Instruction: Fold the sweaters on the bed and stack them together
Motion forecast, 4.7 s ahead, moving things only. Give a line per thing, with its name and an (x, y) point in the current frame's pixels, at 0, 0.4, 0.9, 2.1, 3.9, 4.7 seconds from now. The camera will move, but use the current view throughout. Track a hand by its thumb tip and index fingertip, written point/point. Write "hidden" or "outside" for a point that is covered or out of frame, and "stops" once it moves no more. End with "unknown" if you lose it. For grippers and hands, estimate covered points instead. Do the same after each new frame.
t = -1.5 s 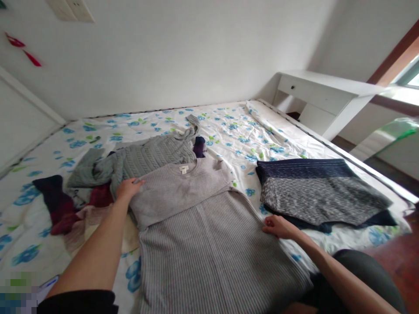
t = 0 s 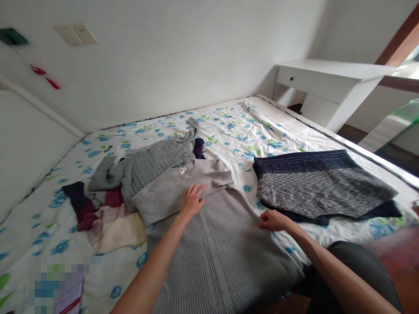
light gray ribbed sweater: (207, 227) (205, 226) (203, 229) (200, 246) (198, 231) (204, 249)
left hand: (203, 198)/(207, 187) (150, 225)/(153, 217) (139, 230)/(138, 225) outside/(166, 310) (143, 201)/(134, 202) (142, 277)/(147, 268)
right hand: (261, 226)/(267, 229) (260, 226)/(266, 230) (264, 227)/(269, 229) (282, 274)/(278, 258) (218, 176)/(220, 171) (256, 211)/(254, 210)

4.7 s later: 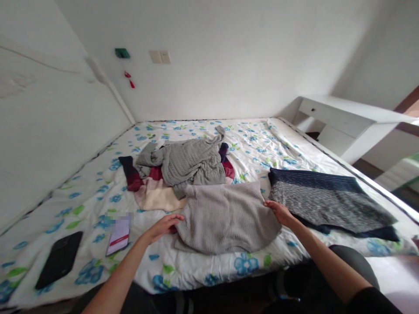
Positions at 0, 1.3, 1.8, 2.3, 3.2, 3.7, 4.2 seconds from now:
light gray ribbed sweater: (227, 216) (233, 233) (234, 231) (232, 229) (228, 232) stops
left hand: (182, 223)/(182, 221) (182, 238)/(180, 234) (195, 197)/(191, 201) unknown
right hand: (267, 204)/(265, 204) (273, 224)/(275, 218) (261, 201)/(262, 199) (263, 198)/(261, 192) (241, 215)/(239, 204) (256, 213)/(254, 203) (240, 202)/(238, 192)

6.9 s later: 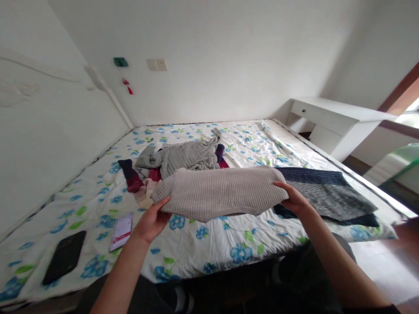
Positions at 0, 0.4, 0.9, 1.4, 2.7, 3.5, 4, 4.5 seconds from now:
light gray ribbed sweater: (220, 192) (222, 215) (223, 216) (223, 214) (227, 220) (315, 183) (315, 191) (315, 191)
left hand: (169, 199)/(169, 190) (175, 233)/(171, 224) (183, 231)/(184, 220) (180, 222)/(177, 223) (184, 218)/(185, 220) (275, 185)/(269, 183) (213, 203)/(210, 202) (185, 208)/(184, 200)
right hand: (273, 185)/(269, 185) (269, 216)/(269, 210) (265, 213)/(266, 206) (266, 210)/(269, 213) (270, 205)/(267, 205) unknown

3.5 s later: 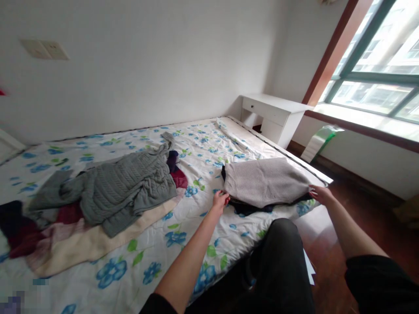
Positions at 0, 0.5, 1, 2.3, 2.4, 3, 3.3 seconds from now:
gray-green cable-knit sweater: (124, 185) (124, 185) (124, 185) (147, 249) (148, 254) (149, 254) hidden
left hand: (232, 191)/(227, 190) (165, 235)/(161, 234) (123, 257)/(122, 244) unknown

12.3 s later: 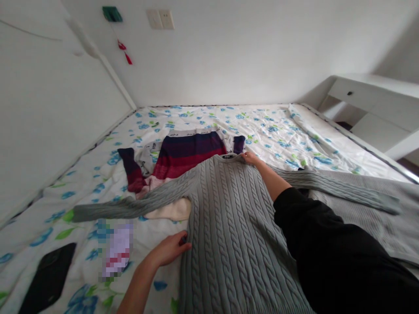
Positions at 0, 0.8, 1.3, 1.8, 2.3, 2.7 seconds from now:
right hand: (240, 155)/(241, 157) (247, 148)/(249, 149) (244, 161)/(248, 159) (248, 151)/(250, 148) (215, 155)/(218, 156) (221, 148)/(222, 144)

